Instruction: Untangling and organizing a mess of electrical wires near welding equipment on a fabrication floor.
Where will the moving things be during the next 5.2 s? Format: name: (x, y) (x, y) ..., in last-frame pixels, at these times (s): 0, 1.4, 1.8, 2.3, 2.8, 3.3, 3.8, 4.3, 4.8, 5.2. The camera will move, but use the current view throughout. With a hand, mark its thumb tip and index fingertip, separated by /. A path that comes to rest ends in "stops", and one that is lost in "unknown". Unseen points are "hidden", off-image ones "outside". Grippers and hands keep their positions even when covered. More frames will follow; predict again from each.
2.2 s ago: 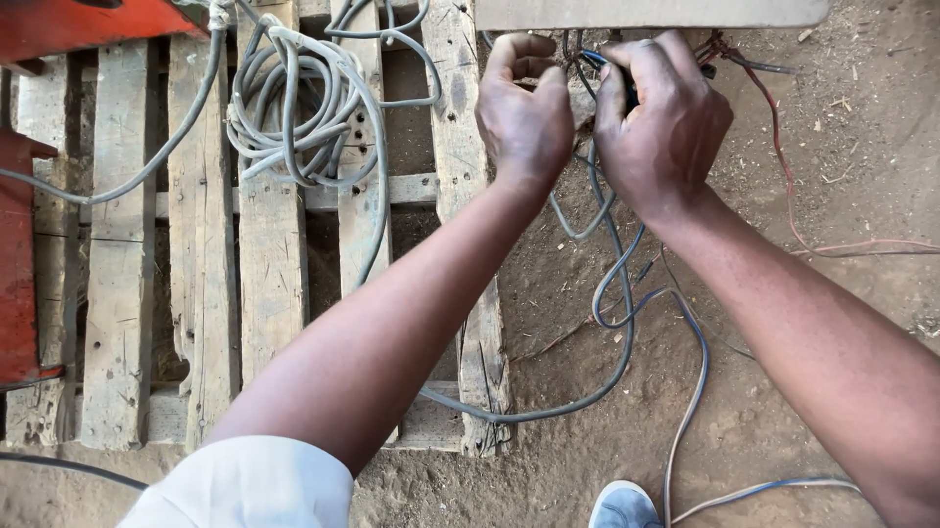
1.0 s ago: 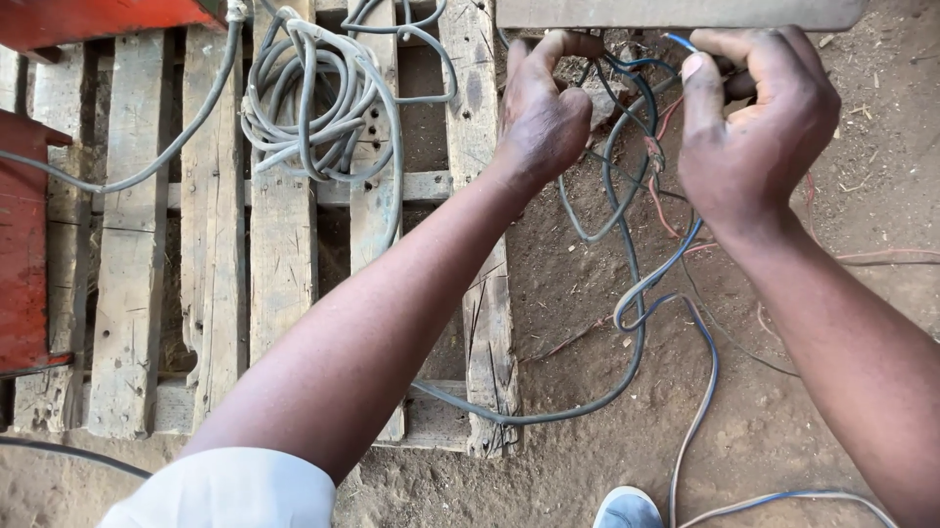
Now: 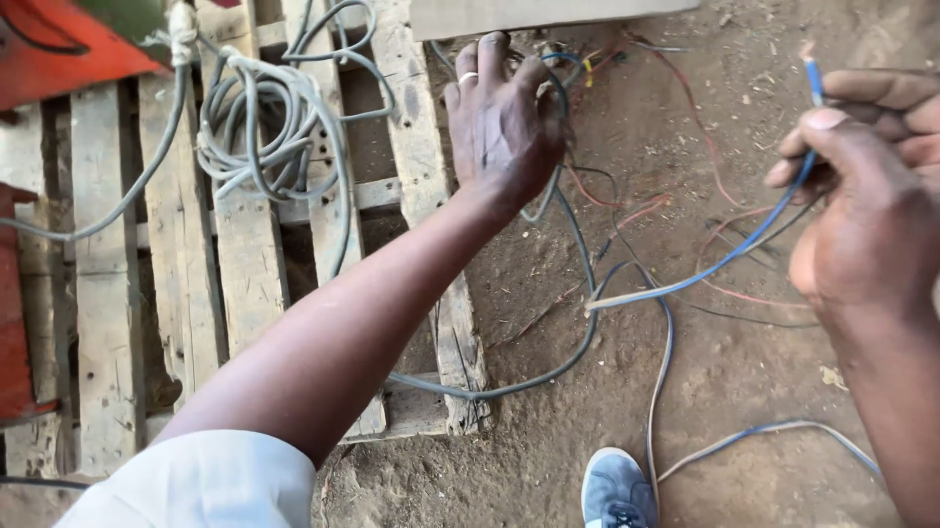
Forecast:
blue and white electrical cable: (596, 305) (647, 388) (622, 383) (581, 367) (568, 325) (560, 306) (567, 303) (565, 301) stops
left hand: (538, 97)/(542, 77) (520, 118)/(535, 101) (475, 89)/(478, 64) (491, 62)/(489, 68) (494, 68)/(492, 64) (498, 72)/(494, 62) (493, 70)/(496, 61) (495, 76)/(494, 62) (485, 79)/(496, 73) (488, 70)/(484, 64)
right hand: (816, 111)/(837, 87) outside (854, 254)/(862, 237) (639, 175)/(650, 156) (555, 98)/(558, 81) (529, 75)/(532, 71) (530, 78)/(531, 73) (529, 77)/(528, 72) (516, 70)/(517, 64) (517, 69)/(517, 63)

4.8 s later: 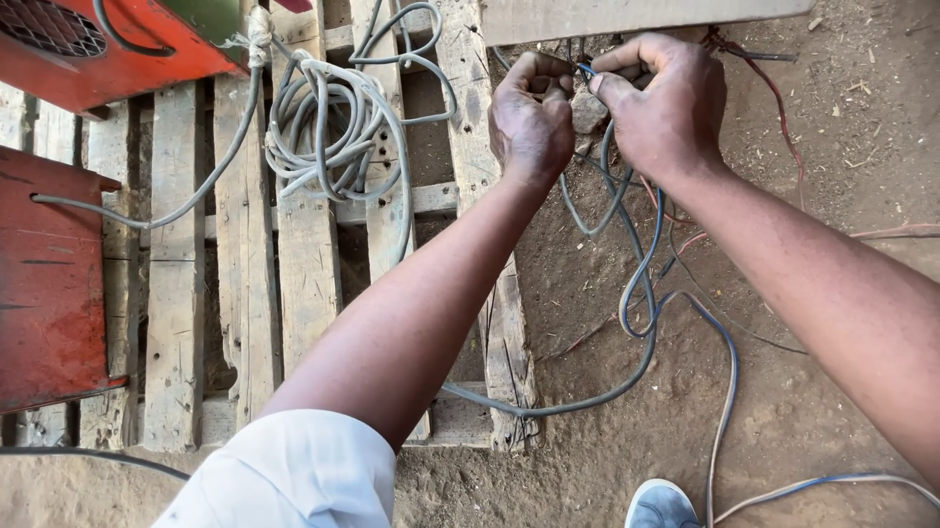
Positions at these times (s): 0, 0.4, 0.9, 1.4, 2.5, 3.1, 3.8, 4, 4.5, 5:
left hand: (557, 87)/(571, 81) (564, 77)/(559, 71) (573, 78)/(568, 61) (576, 84)/(579, 54) (565, 81)/(572, 59) (561, 68)/(569, 63) (559, 56)/(568, 68) (558, 71)/(561, 60) (567, 84)/(576, 54) (568, 80)/(568, 59)
right hand: (595, 78)/(597, 73) (597, 78)/(598, 71) (606, 72)/(610, 70) (603, 71)/(606, 70) (613, 86)/(620, 76) (606, 86)/(614, 78) (606, 89)/(614, 82) (610, 85)/(616, 80) (607, 77)/(611, 70) (610, 73)/(614, 66)

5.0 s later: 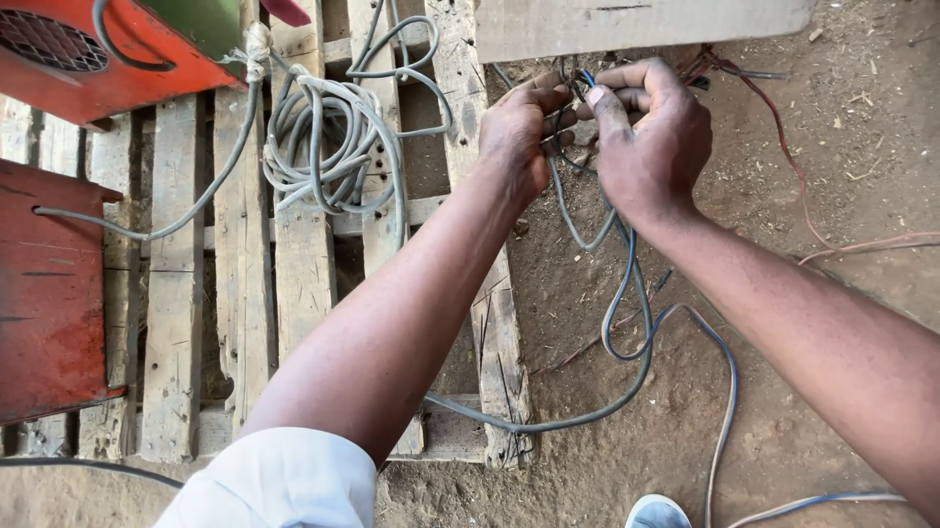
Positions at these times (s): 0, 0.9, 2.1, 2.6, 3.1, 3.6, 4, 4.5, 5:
left hand: (559, 95)/(560, 74) (557, 99)/(566, 88) (561, 80)/(575, 97) (566, 82)/(566, 76) (561, 87)/(545, 79) (565, 87)/(564, 78) (563, 89)/(553, 87) (555, 90)/(547, 91) (572, 78)/(564, 91)
right hand: (598, 90)/(602, 84) (581, 90)/(582, 90) (573, 73)/(567, 64) (577, 80)/(568, 72) (580, 85)/(572, 71) (590, 81)/(582, 77) (589, 94)/(595, 73) (587, 109)/(589, 125) (583, 107)/(591, 126)

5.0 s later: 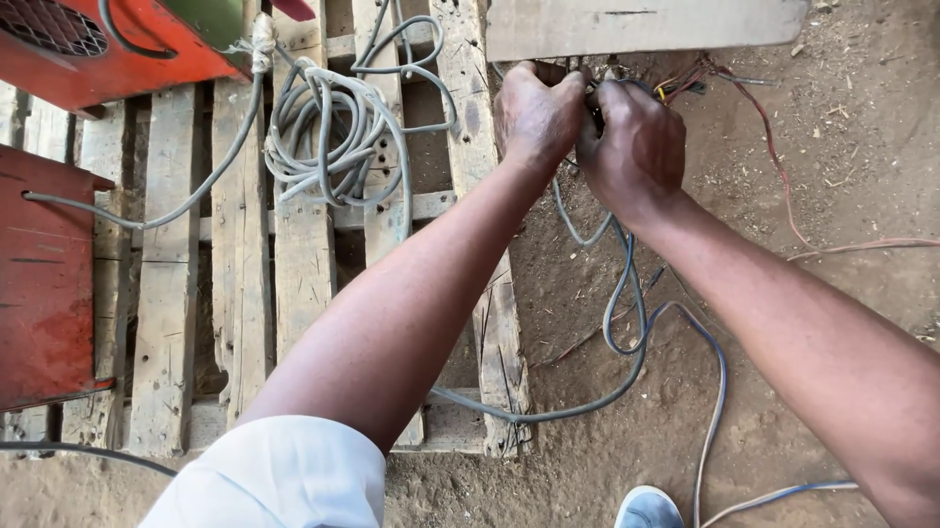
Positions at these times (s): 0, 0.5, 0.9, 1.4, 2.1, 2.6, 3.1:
blue and white electrical cable: (608, 339) (615, 342) (612, 344) (615, 347) (623, 322) (618, 322) (610, 336)
left hand: (578, 80)/(569, 92) (569, 82)/(565, 96) (572, 81)/(567, 81) (569, 90)/(566, 82) (559, 87)/(557, 88) (565, 85)/(563, 86) (527, 139)/(528, 140)
right hand: (587, 109)/(595, 126) (595, 108)/(597, 115) (602, 110)/(596, 102) (603, 117)/(594, 127) (607, 110)/(620, 99) (615, 91)/(623, 125) (598, 201)/(604, 186)

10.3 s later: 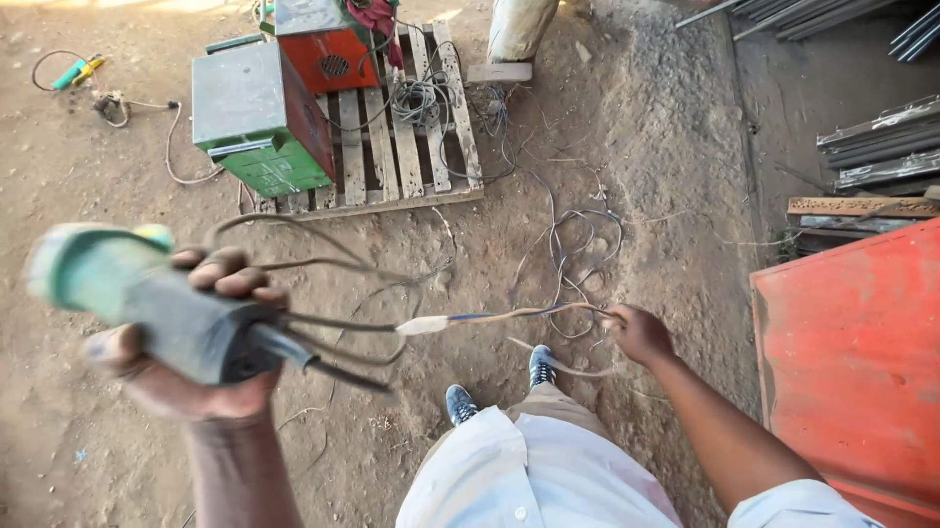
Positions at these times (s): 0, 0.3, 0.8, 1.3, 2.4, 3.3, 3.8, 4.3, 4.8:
blue and white electrical cable: (558, 304) (569, 272) (496, 322) (541, 363) (498, 336) (520, 289) (541, 264) (359, 268) (428, 237)
green angle grinder: (147, 301) (159, 331) (310, 316) hidden (282, 306) (310, 299) (369, 290) (155, 301) (201, 303)
left hand: (145, 341)/(193, 266) (200, 396)/(248, 322) (319, 352)/(346, 272) unknown
right hand: (608, 325)/(603, 320) (564, 295)/(583, 292) (481, 331)/(465, 294) (656, 352)/(658, 351) (547, 335)/(540, 328) (519, 258)/(520, 266) (337, 291)/(310, 197) (485, 350)/(468, 346) (554, 209)/(547, 231)

